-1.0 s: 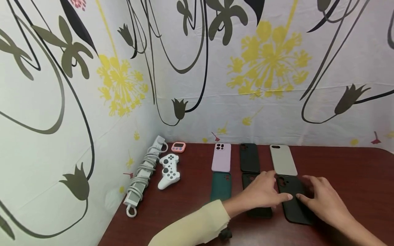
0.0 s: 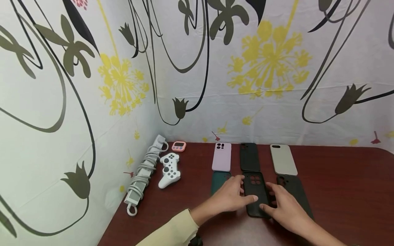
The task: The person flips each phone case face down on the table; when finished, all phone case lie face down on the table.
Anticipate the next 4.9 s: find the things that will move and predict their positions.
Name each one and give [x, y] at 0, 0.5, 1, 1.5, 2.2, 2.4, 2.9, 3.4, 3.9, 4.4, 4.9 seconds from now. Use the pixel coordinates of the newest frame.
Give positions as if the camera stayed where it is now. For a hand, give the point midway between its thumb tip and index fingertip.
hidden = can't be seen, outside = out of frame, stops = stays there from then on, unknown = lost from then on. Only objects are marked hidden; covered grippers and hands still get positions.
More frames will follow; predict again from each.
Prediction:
left hand: [253, 186] [254, 188] [254, 188] [256, 188] [271, 193] [269, 191] [261, 186] [251, 186] [246, 185] stops
right hand: [266, 192] [265, 191] [268, 190] [277, 189] [281, 182] [279, 182] [269, 184] [261, 190] [262, 188] [265, 187] [265, 190]

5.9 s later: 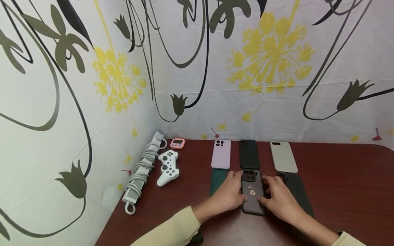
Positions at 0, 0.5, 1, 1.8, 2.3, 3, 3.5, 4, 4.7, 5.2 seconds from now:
teal green phone case: [219, 187] [219, 187] [219, 187] [219, 190] [219, 191] [223, 191] [229, 191] [227, 190] [217, 190] [216, 188]
left hand: [249, 183] [228, 175] [212, 181] [217, 185] [218, 184] [224, 186] [233, 187] [231, 185] [218, 181] [212, 182]
right hand: [263, 187] [250, 179] [234, 181] [229, 186] [231, 186] [237, 182] [245, 178] [240, 176] [228, 182] [227, 187]

